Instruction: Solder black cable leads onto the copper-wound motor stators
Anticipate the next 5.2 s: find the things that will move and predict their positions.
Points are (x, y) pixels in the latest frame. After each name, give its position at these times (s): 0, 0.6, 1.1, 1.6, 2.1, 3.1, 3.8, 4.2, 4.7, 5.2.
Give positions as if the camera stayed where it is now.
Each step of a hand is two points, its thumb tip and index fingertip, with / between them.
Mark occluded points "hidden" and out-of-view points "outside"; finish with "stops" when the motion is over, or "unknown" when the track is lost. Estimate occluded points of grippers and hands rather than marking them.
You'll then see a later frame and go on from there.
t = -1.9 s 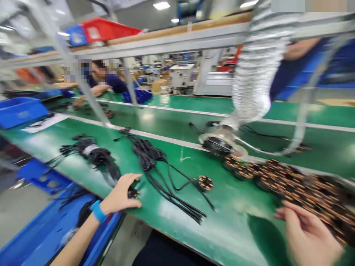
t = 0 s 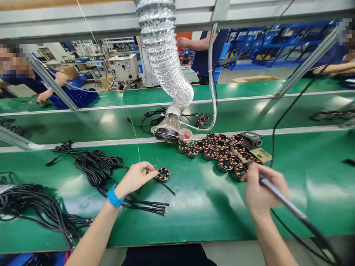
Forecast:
soldering iron: (269, 185) (173, 178) (170, 175) (170, 172) (162, 173) (171, 179) (182, 200) (179, 199) (184, 195) (184, 196)
thin solder wire: (137, 146) (129, 146) (130, 147) (130, 147) (133, 146) (131, 148) stops
right hand: (249, 165)/(250, 163) (164, 168)/(159, 160) (160, 169)/(158, 157) (160, 169)/(160, 156) (155, 167)/(151, 155) (162, 173)/(161, 161) (171, 187)/(166, 184) (167, 186)/(162, 186) (173, 186)/(168, 182) (173, 186)/(169, 182)

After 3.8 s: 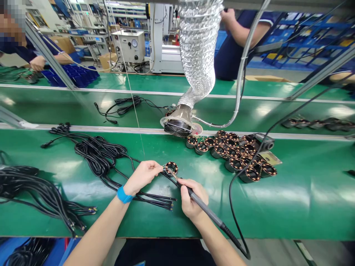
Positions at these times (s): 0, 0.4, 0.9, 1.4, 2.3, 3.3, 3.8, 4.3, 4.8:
soldering iron: (197, 199) (193, 198) (198, 194) (198, 195) (200, 196) (181, 180) (202, 161) (203, 159) (194, 183)
copper-wound motor stator: (171, 169) (171, 169) (171, 169) (171, 169) (171, 169) (169, 172) (163, 143) stops
copper-wound motor stator: hidden hidden hidden hidden hidden hidden hidden (204, 148) (182, 178)
thin solder wire: (141, 140) (141, 140) (141, 140) (141, 140) (140, 139) (144, 141) (130, 122) (155, 139) (143, 139)
left hand: (166, 166)/(160, 173) (167, 165)/(160, 172) (166, 166)/(160, 172) (167, 165)/(161, 172) (165, 163)/(161, 170) (169, 166)/(168, 170) (163, 139)/(162, 143) (174, 175)/(175, 177) (174, 170)/(172, 175)
right hand: (184, 185)/(179, 181) (180, 184)/(174, 182) (185, 183)/(180, 178) (186, 183)/(181, 179) (187, 183)/(182, 179) (175, 171)/(172, 161) (201, 162)/(194, 157) (199, 161)/(194, 158) (181, 185)/(185, 177)

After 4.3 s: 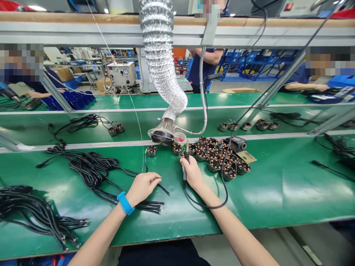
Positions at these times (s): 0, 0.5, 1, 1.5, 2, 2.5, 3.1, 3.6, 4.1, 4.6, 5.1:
soldering iron: (186, 163) (178, 184) (176, 184) (179, 183) (180, 183) (179, 184) (186, 178) (175, 179) (173, 180) (171, 177) (170, 177)
copper-wound motor stator: (186, 153) (168, 180) (167, 181) (168, 180) (168, 180) (168, 180) (173, 174) (164, 173) stops
thin solder wire: (143, 148) (132, 149) (135, 147) (139, 146) (142, 146) (137, 149) (140, 153) (134, 150) (133, 149) (128, 152) (129, 152)
left hand: (160, 179)/(162, 181) (160, 174)/(159, 179) (160, 169)/(157, 178) (164, 168)/(165, 171) (165, 173)/(164, 178) (159, 166)/(160, 176) (163, 183)/(164, 184) (161, 178)/(161, 178) (160, 175)/(158, 179) stops
right hand: (183, 164)/(178, 162) (167, 187)/(169, 179) (166, 188)/(167, 180) (168, 187)/(170, 180) (169, 187)/(171, 180) (169, 186)/(171, 180) (174, 179)/(178, 174) (164, 176)/(167, 173) (160, 178)/(163, 170) (164, 174)/(161, 169) (162, 175)/(160, 172)

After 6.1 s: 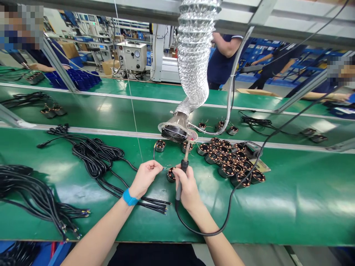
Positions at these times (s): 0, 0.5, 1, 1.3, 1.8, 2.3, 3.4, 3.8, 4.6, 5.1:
soldering iron: (181, 177) (196, 186) (196, 189) (197, 187) (196, 187) (179, 175) (179, 174) (180, 172) (199, 193) (203, 186)
right hand: (176, 176)/(170, 168) (187, 176)/(180, 169) (184, 177)/(176, 173) (187, 177)/(179, 171) (186, 177)/(179, 170) (173, 167)/(169, 156) (172, 169)/(170, 158) (174, 169)/(174, 158) (188, 179)/(179, 181) (190, 173)/(180, 177)

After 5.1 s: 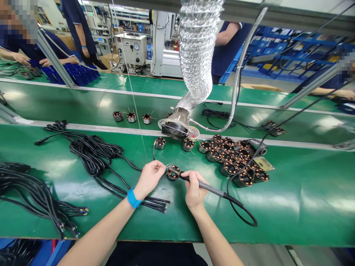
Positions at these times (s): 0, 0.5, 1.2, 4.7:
soldering iron: (204, 185) (207, 187) (206, 188) (269, 256)
left hand: (166, 166)/(166, 170) (167, 166)/(166, 170) (167, 165)/(166, 170) (209, 214)/(217, 204)
right hand: (191, 172)/(181, 176) (197, 172)/(186, 176) (197, 174)/(186, 175) (257, 242)/(264, 236)

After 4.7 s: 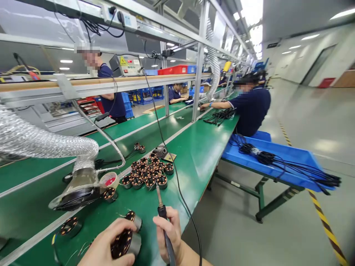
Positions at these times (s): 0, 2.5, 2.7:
soldering iron: (165, 229) (156, 234) (162, 229)
handful of copper-wound stators: (126, 236) outside outside
left hand: (134, 245)/(140, 225) outside outside
right hand: (161, 226)/(153, 221) (152, 226)/(142, 223) (157, 221)/(150, 216)

